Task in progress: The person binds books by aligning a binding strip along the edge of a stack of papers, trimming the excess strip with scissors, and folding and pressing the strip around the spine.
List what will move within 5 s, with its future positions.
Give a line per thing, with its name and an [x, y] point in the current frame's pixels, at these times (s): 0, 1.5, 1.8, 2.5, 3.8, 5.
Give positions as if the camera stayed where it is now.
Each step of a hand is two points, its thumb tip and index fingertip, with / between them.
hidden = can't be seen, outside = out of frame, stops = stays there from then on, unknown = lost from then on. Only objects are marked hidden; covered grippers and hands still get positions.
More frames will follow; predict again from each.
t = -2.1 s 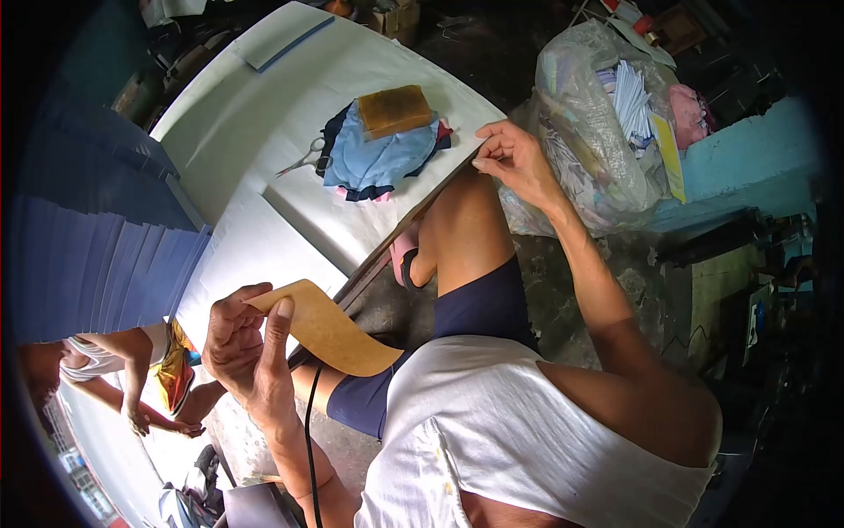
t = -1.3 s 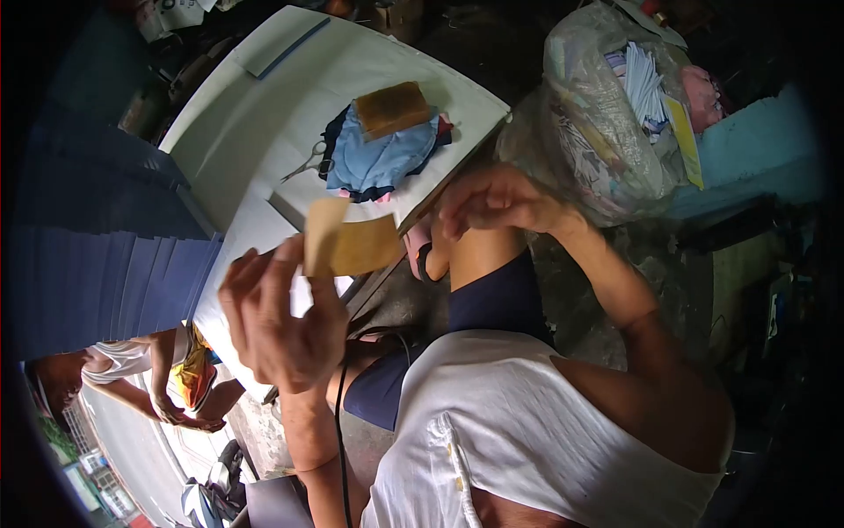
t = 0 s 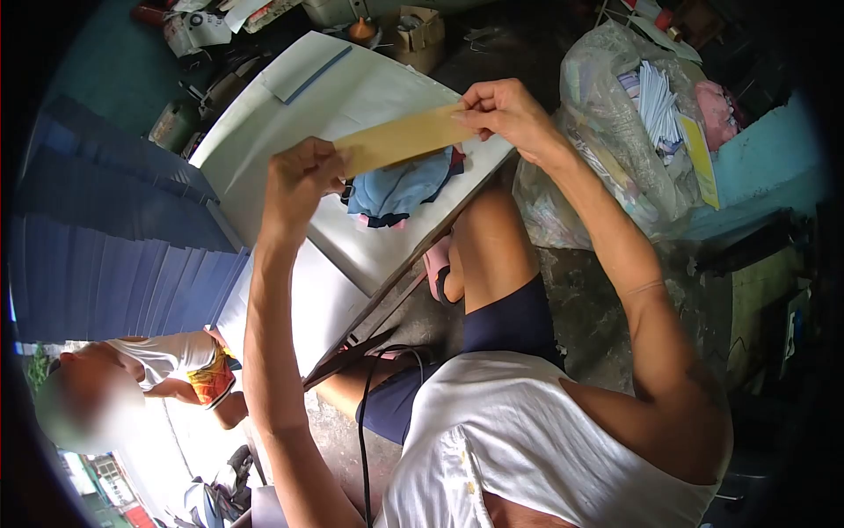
brown paper binding strip: [401, 137] [459, 127] [481, 131] [374, 99] [427, 135] [429, 165]
left hand: [350, 159]/[348, 160] [453, 177]/[408, 122] [464, 149]/[468, 100] [360, 87]/[365, 79] [457, 192]/[403, 112] [400, 235]/[387, 211]
right hand: [455, 121]/[456, 119] [528, 125]/[532, 110] [533, 120]/[504, 88] [437, 131]/[423, 122] [480, 135]/[481, 138] [557, 166]/[559, 158]

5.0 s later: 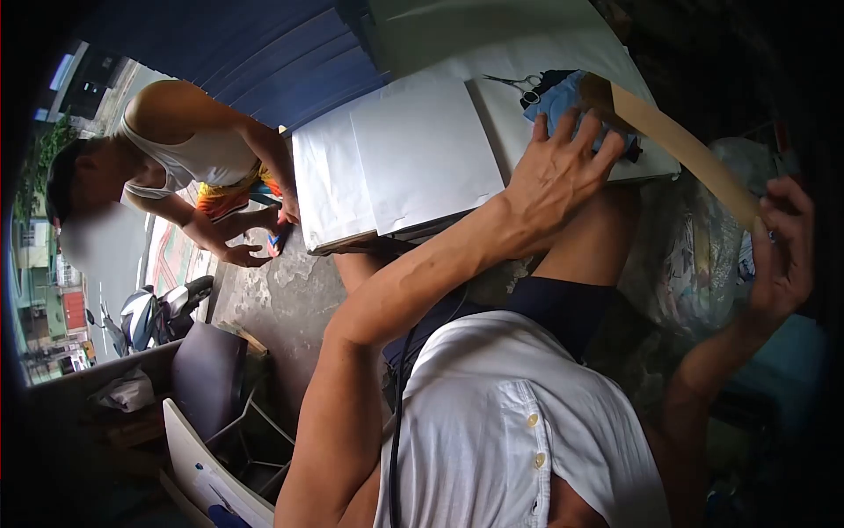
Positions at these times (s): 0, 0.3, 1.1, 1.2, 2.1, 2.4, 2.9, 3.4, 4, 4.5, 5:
brown paper binding strip: [675, 141] [554, 262] [481, 246] [455, 236] [442, 225] stops
left hand: [588, 168]/[601, 141] [456, 264]/[437, 244] [427, 256]/[427, 258] [398, 249]/[396, 251] [376, 228]/[378, 237] [375, 229]/[374, 239] [378, 230]/[374, 238] [378, 232]/[374, 238] [381, 227]/[375, 237] stops
right hand: [756, 222]/[760, 218] [655, 278]/[675, 261] [541, 210]/[546, 217] [526, 209]/[535, 215] [505, 197]/[516, 213] stops

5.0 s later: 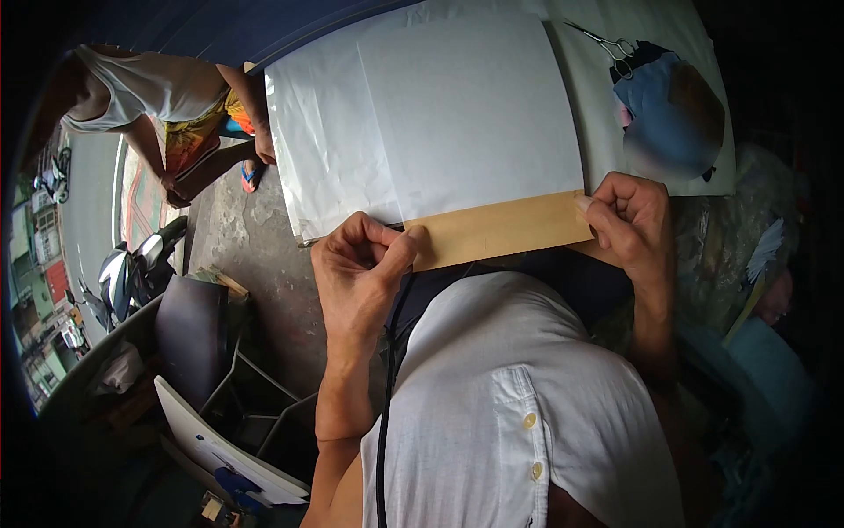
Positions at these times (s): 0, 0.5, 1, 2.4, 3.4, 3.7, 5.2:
brown paper binding strip: [498, 228] [492, 228] [518, 234] [672, 264] [538, 233] [544, 231] [544, 221]
white paper booklet with brown cover: [473, 117] [473, 117] [469, 113] [536, 204] [511, 111] stops
left hand: [415, 230]/[402, 247] [485, 304]/[521, 235] [405, 280]/[411, 238] [618, 200]/[659, 108] [467, 224]/[497, 202] [471, 221]/[500, 201] [491, 217]/[492, 154]
right hand: [581, 200]/[595, 223] [523, 252]/[519, 199] [574, 236]/[600, 193] [663, 302]/[736, 201] [597, 225]/[601, 203] [595, 219]/[598, 199] [572, 208]/[597, 200]

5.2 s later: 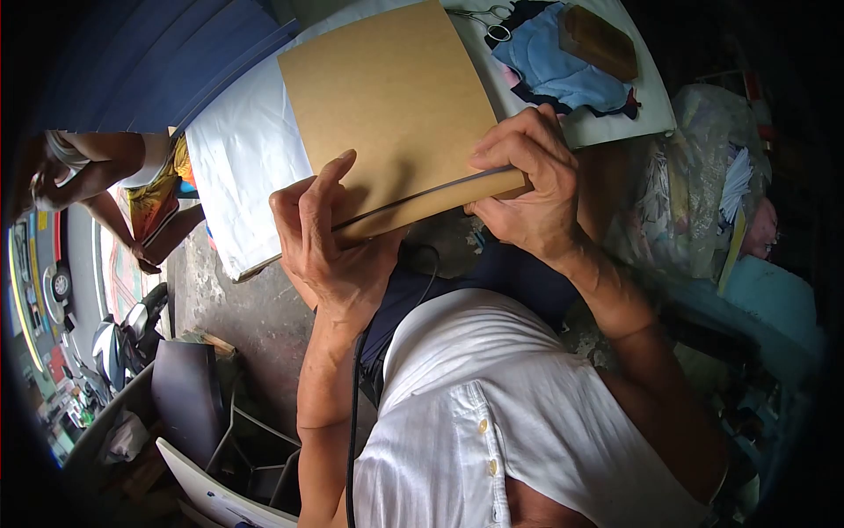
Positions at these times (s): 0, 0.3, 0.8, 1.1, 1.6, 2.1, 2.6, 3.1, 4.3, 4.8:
brown paper binding strip: [430, 203] [426, 202] [419, 203] [420, 198] [426, 188] [417, 189] [429, 193] [420, 188] [390, 203] [436, 188]
left hand: [389, 216]/[352, 153] [358, 217]/[317, 168] [339, 228]/[310, 171] [324, 211]/[325, 199] [337, 213]/[324, 201] [330, 216]/[318, 206] [317, 220]/[318, 200] [382, 246]/[397, 199] [340, 236]/[330, 192] [331, 247]/[297, 174]
right hand: [470, 186]/[482, 165] [485, 176]/[486, 166] [519, 168]/[496, 146] [517, 154]/[514, 143] [507, 154]/[511, 143] [501, 152]/[516, 142] [530, 147]/[539, 124] [521, 191]/[505, 157] [412, 200]/[413, 200] [327, 260]/[314, 251]

